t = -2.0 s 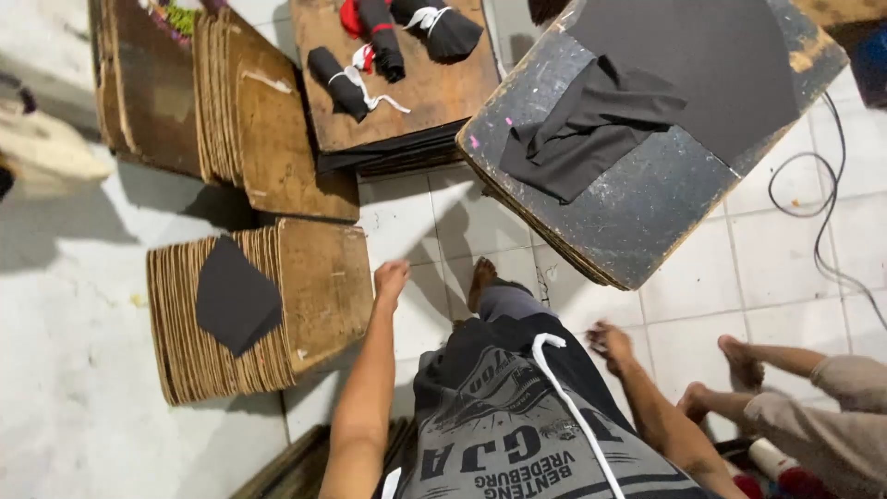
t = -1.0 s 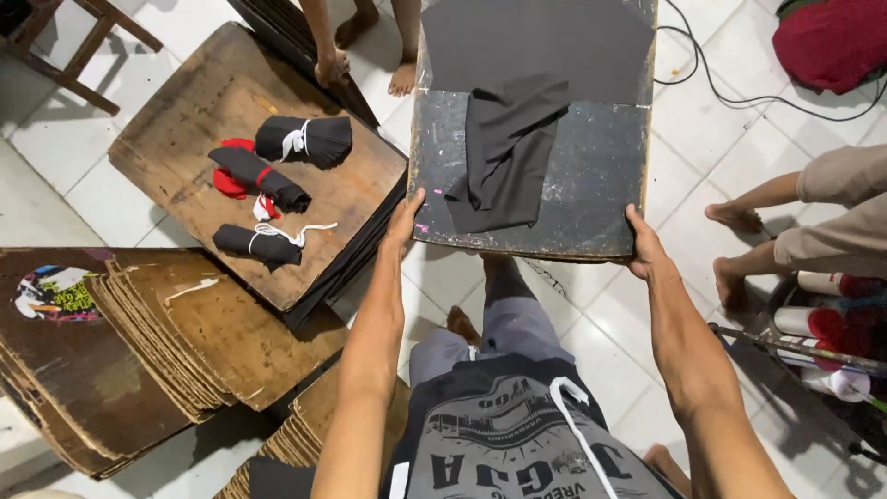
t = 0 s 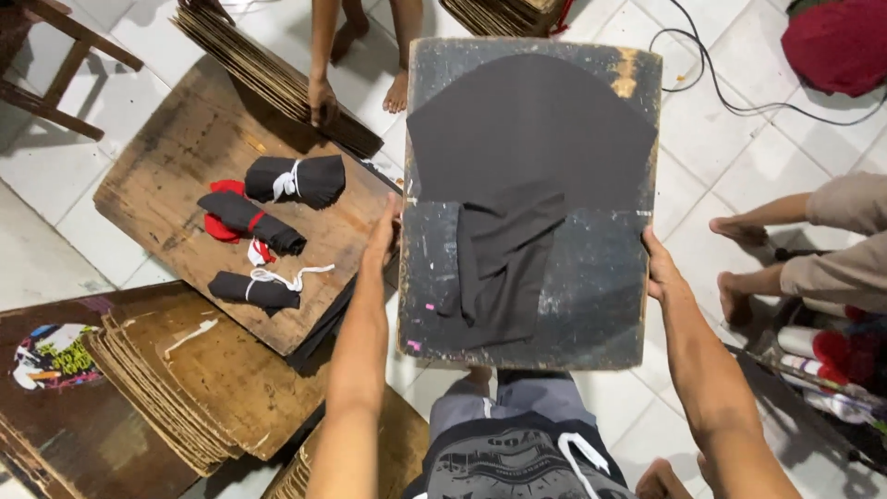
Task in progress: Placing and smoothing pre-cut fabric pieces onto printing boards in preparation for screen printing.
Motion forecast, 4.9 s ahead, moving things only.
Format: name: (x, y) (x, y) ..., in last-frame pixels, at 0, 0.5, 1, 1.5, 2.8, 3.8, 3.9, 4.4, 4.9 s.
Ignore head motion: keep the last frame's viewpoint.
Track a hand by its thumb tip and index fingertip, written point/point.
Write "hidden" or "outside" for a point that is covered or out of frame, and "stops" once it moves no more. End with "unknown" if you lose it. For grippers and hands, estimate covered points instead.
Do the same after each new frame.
dark printing board with a fabric panel stuck on it: (529, 205) (509, 202) (500, 206) (514, 203) stops
black sleeve-shaped fabric piece: (502, 266) (502, 266) (502, 266) (485, 276) outside outside (482, 497) outside outside
left hand: (393, 199)/(408, 217) (349, 234)/(368, 217) (375, 209)/(380, 220) (451, 292)/(434, 289) (497, 495)/(466, 498) (305, 422)/(300, 449) (416, 426)/(405, 437) (387, 466)/(373, 440) (378, 473)/(391, 466)
right hand: (645, 224)/(620, 233) (615, 209)/(599, 219) (603, 203)/(622, 203) (518, 206)/(538, 197) (523, 437)/(518, 432) (583, 376)/(574, 356) (492, 408)/(485, 391) (406, 468)/(357, 448) (406, 447)/(385, 428)

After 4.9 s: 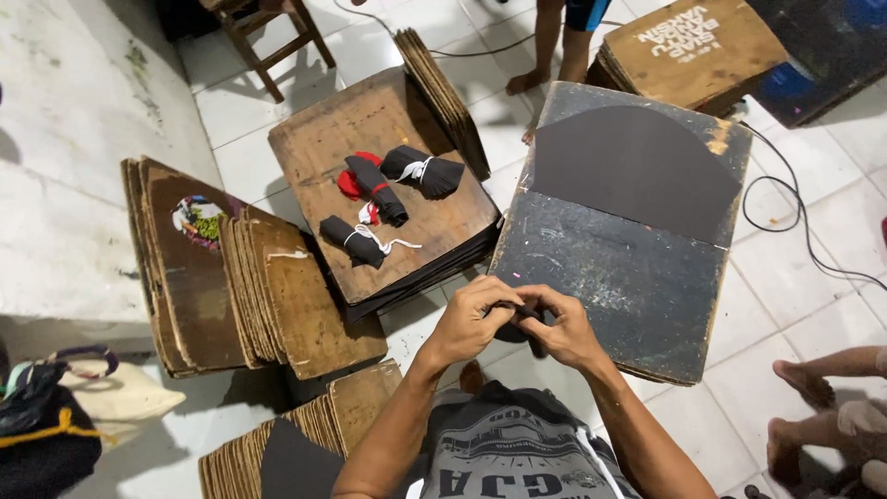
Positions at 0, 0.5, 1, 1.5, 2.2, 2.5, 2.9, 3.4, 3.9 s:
black sleeve-shaped fabric piece: (516, 322) (510, 338) (506, 369) (507, 358) (520, 353) (586, 361) (628, 295) (637, 260) (604, 270)
left hand: (509, 307)/(523, 303) (482, 290)/(496, 288) (513, 303)/(523, 300) (514, 320)/(519, 311) (485, 286)/(500, 282) (496, 259)/(503, 268) (525, 238)/(534, 237) (548, 229)/(532, 232) (538, 243)/(525, 245)
right hand: (517, 319)/(511, 294) (515, 363)/(521, 362) (528, 361)/(504, 344) (545, 382)/(535, 368) (587, 371)/(588, 374) (638, 383)/(649, 376) (768, 323)/(773, 323) (770, 286)/(777, 288) (702, 295)/(704, 298)

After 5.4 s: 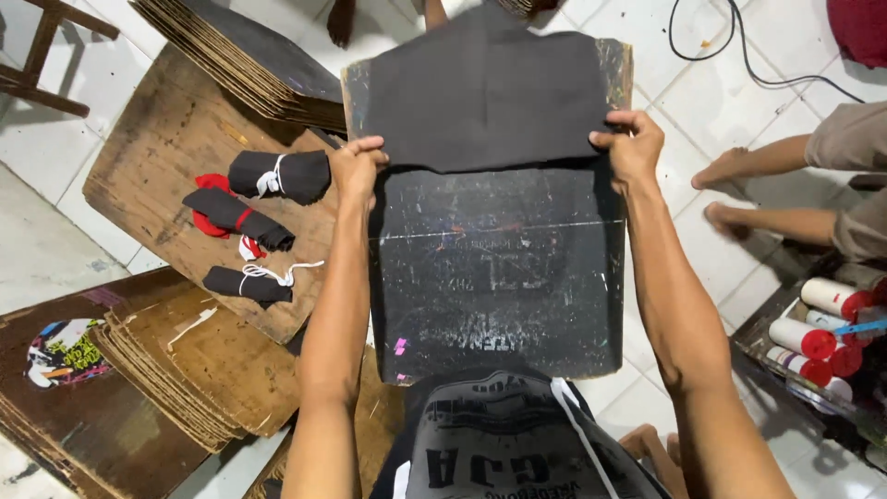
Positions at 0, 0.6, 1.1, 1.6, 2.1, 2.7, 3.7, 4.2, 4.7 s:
black sleeve-shaped fabric piece: (485, 97) (492, 19) (485, 94) (487, 148) (492, 169) (488, 171) (489, 165) stops
left hand: (386, 154)/(379, 139) (344, 20)/(334, 7) (381, 139)/(379, 134) (380, 201)/(383, 193) (381, 223)/(384, 214) (362, 203)/(359, 195) (370, 149)/(354, 159) (363, 147)/(357, 151) (358, 142)/(356, 144)
right hand: (591, 137)/(610, 114) (643, 3)/outside (590, 120)/(594, 109) (596, 181)/(595, 176) (599, 206)/(595, 200) (616, 182)/(619, 179) (610, 130)/(621, 122) (619, 127)/(626, 123) (626, 126)/(629, 129)

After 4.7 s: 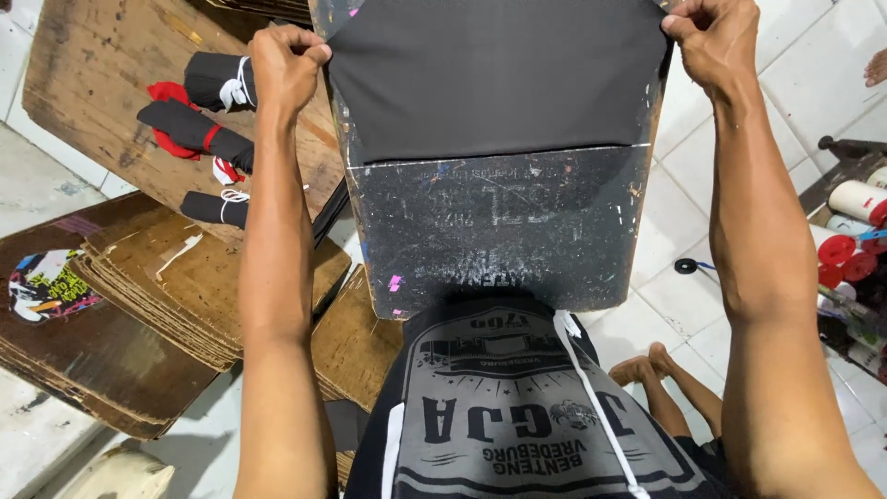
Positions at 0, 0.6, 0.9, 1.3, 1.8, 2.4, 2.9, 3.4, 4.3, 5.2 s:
left hand: (327, 45)/(325, 48) (338, 58)/(322, 30) (462, 208)/(430, 153) (437, 195)/(400, 150) (467, 188)/(431, 144) (369, 162)/(368, 156) (358, 163)/(364, 159) (368, 164)/(363, 160) (371, 163)/(363, 145) (431, 68)/(369, 31)
right hand: (668, 20)/(671, 25) (666, 27)/(672, 14) (508, 193)/(507, 146) (515, 202)/(519, 149) (510, 183)/(521, 125) (455, 158)/(456, 156) (452, 159)/(456, 155) (452, 159)/(456, 156) (460, 163)/(461, 149) (594, 57)/outside

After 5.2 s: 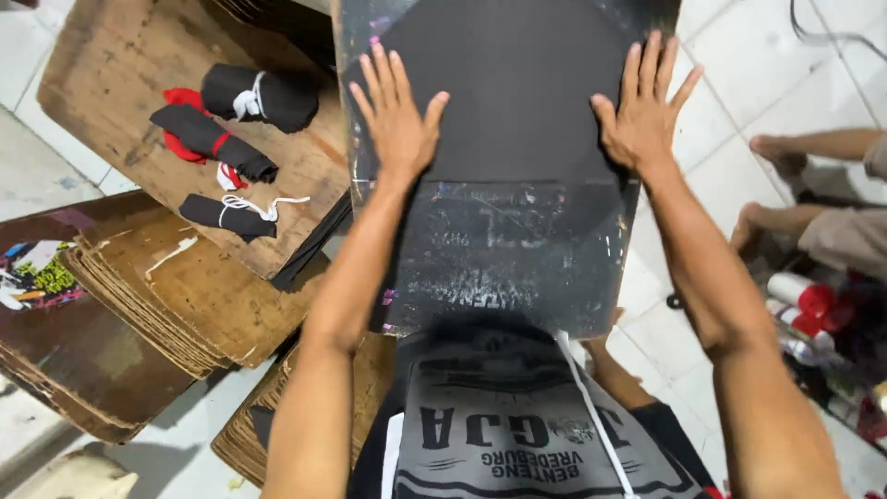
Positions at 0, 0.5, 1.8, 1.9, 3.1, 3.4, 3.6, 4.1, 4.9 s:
left hand: (444, 90)/(390, 51) (379, 74)/(335, 65) (343, 74)/(346, 83) (343, 78)/(346, 81) (455, 143)/(405, 109) (437, 213)/(404, 179) (350, 263)/(316, 254) (338, 416)/(333, 424) (323, 401)/(322, 407)
right hand: (594, 93)/(636, 42) (651, 98)/(652, 77) (414, 96)/(446, 36) (398, 100)/(424, 40) (585, 115)/(636, 70) (555, 189)/(598, 146) (492, 267)/(505, 234) (303, 380)/(290, 358) (285, 402)/(277, 387)

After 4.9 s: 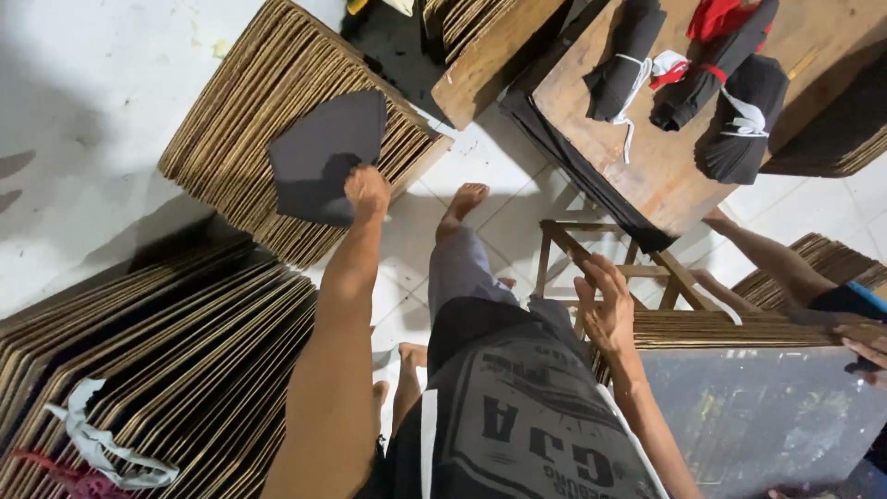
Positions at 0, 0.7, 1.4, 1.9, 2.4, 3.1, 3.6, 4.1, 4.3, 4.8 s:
black sleeve-shaped fabric piece: (326, 155) (339, 155) (770, 214) outside outside outside outside outside (870, 474) (832, 455)
left hand: (379, 177)/(370, 177) (335, 189)/(336, 186) (748, 192)/(744, 180) outside outside outside outside outside (864, 378)/(885, 381) (825, 364)/(827, 365)
right hand: (574, 281)/(582, 264) (595, 269)/(603, 255) (687, 255)/(710, 242) (861, 394)/(857, 402) outside outside outside outside (797, 497)/outside (755, 481)/(762, 488)

